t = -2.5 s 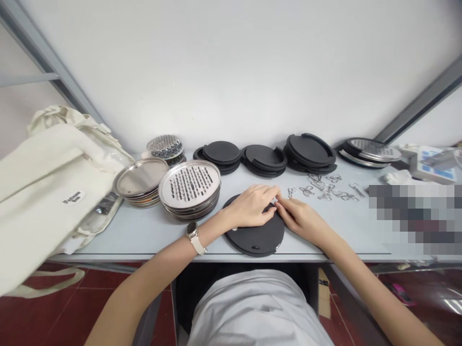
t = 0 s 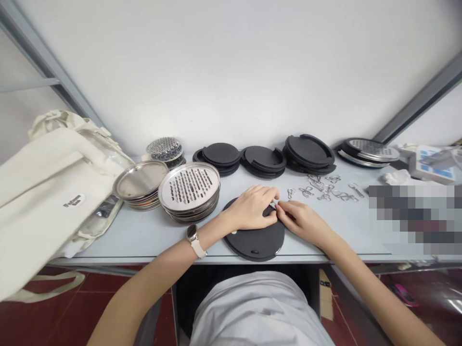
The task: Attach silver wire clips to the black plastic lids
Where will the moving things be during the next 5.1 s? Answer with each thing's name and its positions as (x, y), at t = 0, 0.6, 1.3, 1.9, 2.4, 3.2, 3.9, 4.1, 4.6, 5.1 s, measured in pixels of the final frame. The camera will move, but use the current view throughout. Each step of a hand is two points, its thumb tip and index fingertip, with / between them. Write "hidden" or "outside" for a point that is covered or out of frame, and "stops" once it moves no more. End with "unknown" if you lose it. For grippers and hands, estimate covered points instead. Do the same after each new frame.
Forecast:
left hand: (275, 212)/(279, 203) (273, 210)/(280, 204) (271, 207)/(278, 204) (271, 209)/(265, 207) stops
right hand: (277, 210)/(282, 220) (277, 209)/(279, 218) (276, 208)/(275, 216) (276, 207)/(280, 218) (278, 206)/(273, 210) (278, 205)/(271, 204) (275, 204)/(268, 205) (275, 207)/(267, 204) (275, 209)/(264, 203) (275, 211)/(267, 207)

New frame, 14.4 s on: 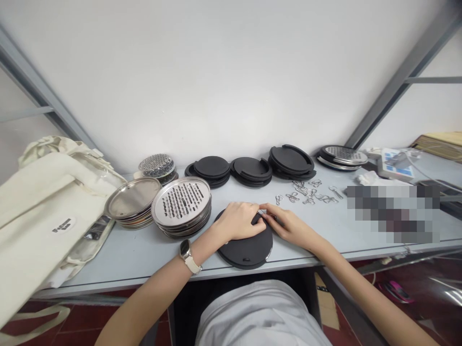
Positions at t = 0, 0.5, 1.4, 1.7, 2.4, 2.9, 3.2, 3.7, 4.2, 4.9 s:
right hand: (266, 216)/(256, 211) (266, 216)/(257, 213) (264, 215)/(259, 215) (265, 217)/(259, 215) (267, 213)/(262, 217) (267, 215)/(260, 218) (267, 215)/(259, 216) (268, 218)/(266, 220) (268, 219)/(266, 220) (268, 216)/(263, 219)

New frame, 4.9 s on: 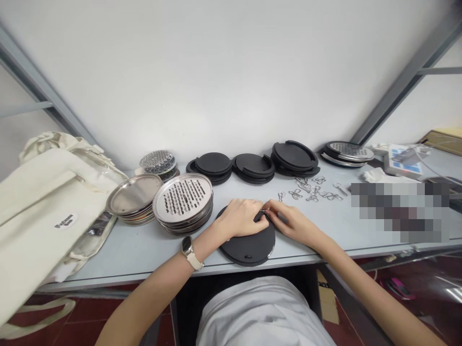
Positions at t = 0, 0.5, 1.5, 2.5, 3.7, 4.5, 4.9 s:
silver wire clip: (264, 211) (266, 212) (264, 211) (266, 210) (250, 192) (250, 184) (250, 194)
black plastic lid: (246, 235) (246, 235) (245, 233) (247, 236) (240, 223) stops
left hand: (263, 217)/(260, 215) (263, 217)/(261, 208) (262, 214)/(256, 212) (266, 217)/(262, 213) (248, 202)/(246, 203) stops
right hand: (270, 213)/(265, 216) (271, 215)/(270, 218) (269, 211)/(273, 221) (269, 213)/(273, 223) (255, 191)/(260, 201) (257, 182)/(251, 187) (255, 193)/(260, 201)

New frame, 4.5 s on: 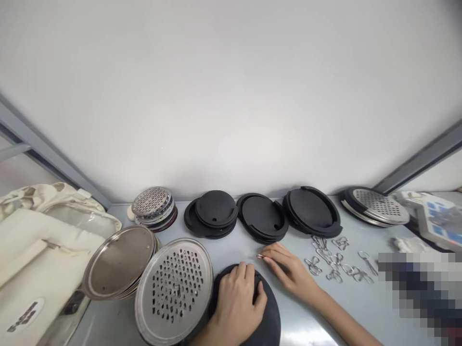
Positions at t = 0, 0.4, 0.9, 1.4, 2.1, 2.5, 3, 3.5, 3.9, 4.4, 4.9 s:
silver wire clip: (259, 257) (259, 270) (257, 272) (258, 273) (259, 264) (257, 254) stops
black plastic lid: (244, 309) (245, 316) (243, 317) (244, 318) (246, 307) (248, 299) stops
left hand: (254, 284)/(255, 283) (254, 284)/(257, 284) (254, 283)/(255, 277) (255, 284)/(257, 281) (255, 273)/(255, 271) (253, 264)/(254, 261) (253, 264)/(253, 263) (254, 264)/(254, 260) (254, 264)/(254, 263) stops
right hand: (268, 258)/(261, 262) (266, 275)/(272, 288) (263, 273)/(271, 288) (265, 276)/(273, 289) (264, 267)/(274, 278) (262, 258)/(269, 268) stops

